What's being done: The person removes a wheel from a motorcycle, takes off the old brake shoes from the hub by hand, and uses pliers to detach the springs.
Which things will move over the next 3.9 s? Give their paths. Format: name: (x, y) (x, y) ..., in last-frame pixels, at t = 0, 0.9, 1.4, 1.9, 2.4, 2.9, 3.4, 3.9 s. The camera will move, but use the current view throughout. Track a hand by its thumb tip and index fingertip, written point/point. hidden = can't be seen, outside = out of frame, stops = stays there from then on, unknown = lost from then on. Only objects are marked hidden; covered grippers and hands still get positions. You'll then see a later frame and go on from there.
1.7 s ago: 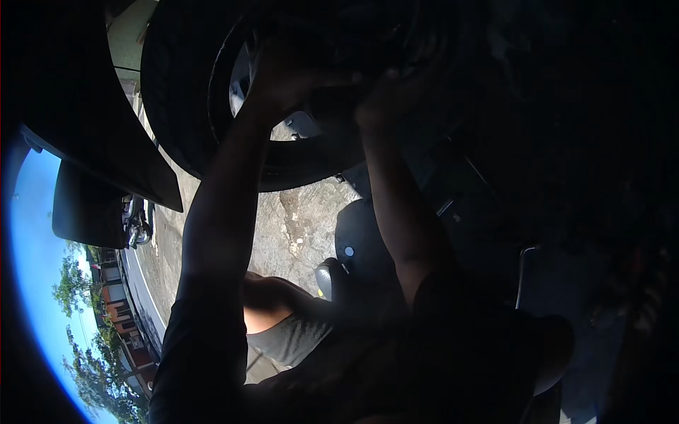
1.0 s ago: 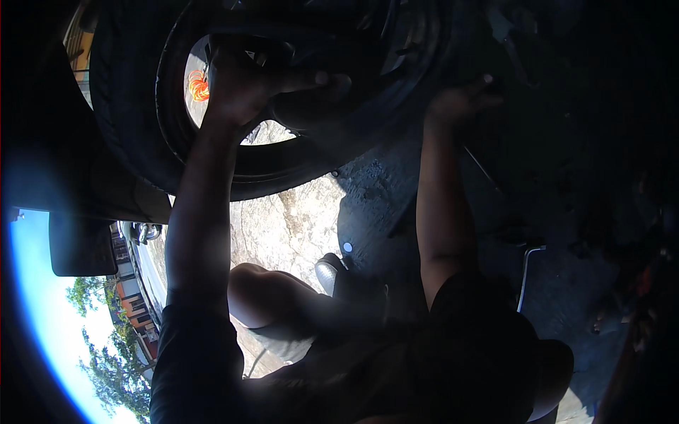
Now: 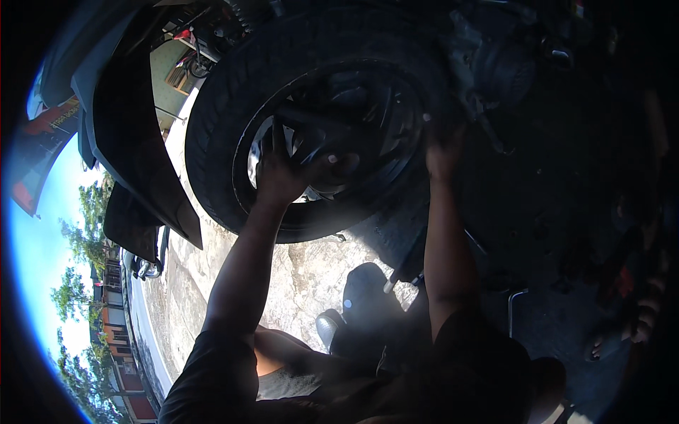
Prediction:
motorcycle wheel with black tire: (324, 129) (315, 139) (315, 141) (315, 136) (305, 142) (263, 257) (243, 278) (240, 301)
left hand: (327, 156)/(293, 123) (336, 130)/(327, 109) (255, 194)/(249, 181) (250, 194)/(204, 144) (253, 209)/(200, 148) (225, 321)/(183, 278) (203, 320)/(177, 316) (212, 340)/(195, 349)
right hand: (421, 119)/(455, 109) (346, 109)/(380, 57) (374, 68)/(390, 23) (399, 101)/(461, 65) (393, 75)/(434, 18) (318, 229)/(317, 199) (279, 290)/(264, 271) (291, 301)/(300, 261)

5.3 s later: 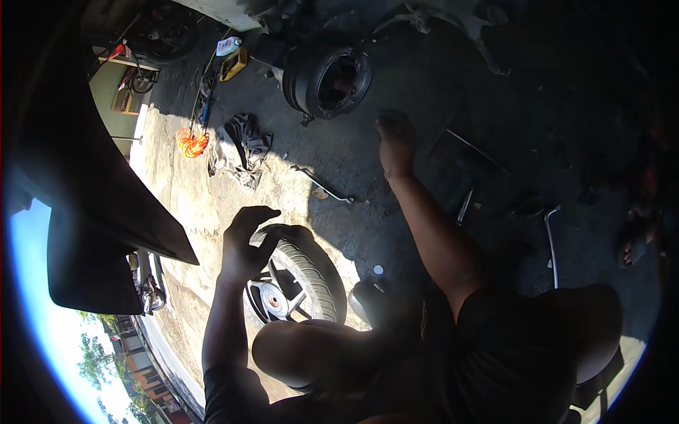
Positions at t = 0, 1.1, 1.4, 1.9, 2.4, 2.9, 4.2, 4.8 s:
curved metal brake shoe: (348, 107) (348, 107) (348, 107) (348, 107) (355, 102) (357, 98) stops
left hand: (277, 229)/(274, 213) (251, 40)/(231, 20) (241, 35)/(217, 26) (253, 36)/(211, 24) (259, 31)/(208, 22) (257, 40)/(213, 23) (264, 36)/(217, 16) (268, 34)/(217, 15)
right hand: (378, 122)/(378, 118) (375, 92)/(369, 70) (381, 112)/(377, 108) (366, 92)/(369, 80) (346, 102)/(356, 85) (340, 92)/(354, 80) stops

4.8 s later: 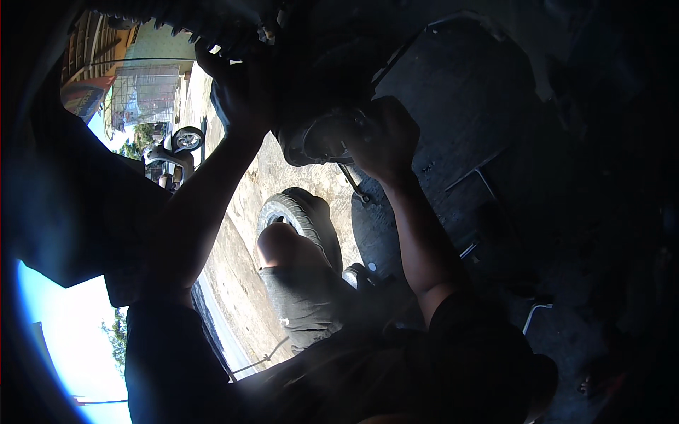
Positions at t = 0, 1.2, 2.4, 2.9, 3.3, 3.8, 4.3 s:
curved metal brake shoe: (355, 140) (303, 173) (392, 212) stops
left hand: (264, 53)/(203, 38) (276, 29)/(221, 24) (277, 18)/(258, 31) (281, 16)/(256, 28) stops
right hand: (344, 118)/(360, 112) (294, 112)/(329, 79) (413, 124)/(422, 105) (361, 102)/(371, 95) (366, 102)/(368, 91) (367, 102)/(379, 81) (368, 107)/(381, 98)

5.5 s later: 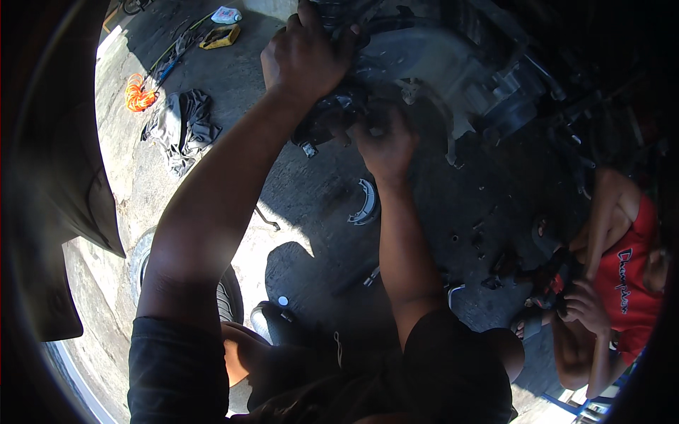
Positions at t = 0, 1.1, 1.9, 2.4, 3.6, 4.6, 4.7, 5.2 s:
left hand: (354, 30)/(307, 24) (356, 32)/(310, 22) (358, 33)/(310, 20) (357, 32)/(308, 20) (351, 29)/(307, 17) (353, 118)/(349, 108) (355, 118)/(351, 109) (354, 124)/(352, 114)
right hand: (360, 116)/(370, 107) (362, 109)/(368, 111) (378, 112)/(371, 113) (365, 110)/(365, 120) (361, 98)/(362, 102) (364, 121)/(364, 103) (365, 120)/(365, 103) (362, 121)/(360, 98)

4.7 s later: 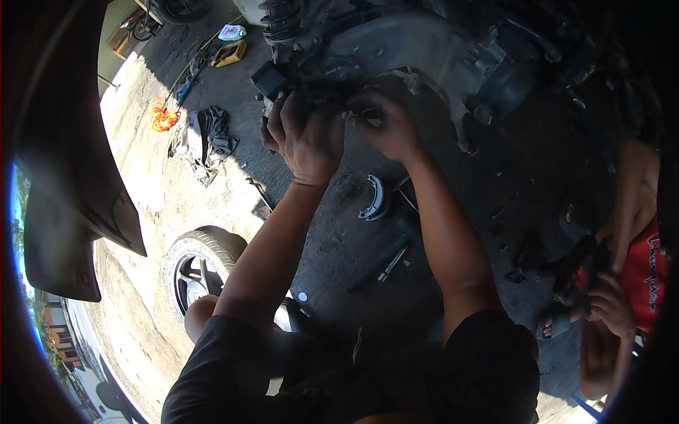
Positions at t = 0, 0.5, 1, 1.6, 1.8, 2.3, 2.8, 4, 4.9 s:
left hand: (341, 117)/(335, 109) (340, 123)/(335, 114) (340, 123)/(336, 115) (340, 123)/(336, 115) (340, 124)/(334, 115) (341, 124)/(334, 114) (341, 124)/(335, 112) (339, 124)/(333, 111) (332, 130)/(329, 112)
right hand: (353, 117)/(350, 100) (348, 119)/(341, 97) (351, 117)/(338, 94) (354, 111)/(344, 94) (351, 113)/(344, 95) (349, 113)/(342, 92) (350, 117)/(346, 96) (355, 113)/(350, 96) (336, 115)/(350, 105)

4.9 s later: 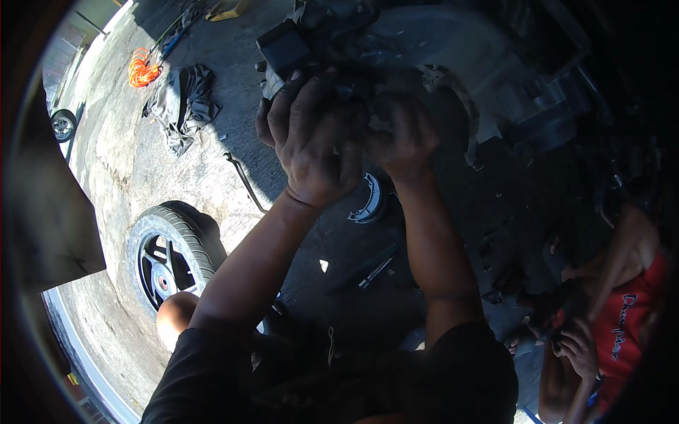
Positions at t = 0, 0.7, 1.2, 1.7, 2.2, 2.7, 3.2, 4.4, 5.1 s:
left hand: (353, 131)/(351, 106) (353, 132)/(347, 101) (360, 135)/(352, 105) (362, 138)/(356, 114) (339, 121)/(349, 105) (335, 126)/(346, 110) (335, 124)/(344, 111) (341, 126)/(354, 114) (358, 110)/(344, 98)
right hand: (357, 109)/(378, 102) (360, 113)/(377, 108) (356, 115)/(368, 105) (374, 118)/(380, 100) (371, 113)/(367, 101) (370, 114)/(372, 102) (375, 116)/(374, 103) (388, 118)/(388, 105) (411, 121)/(411, 106)

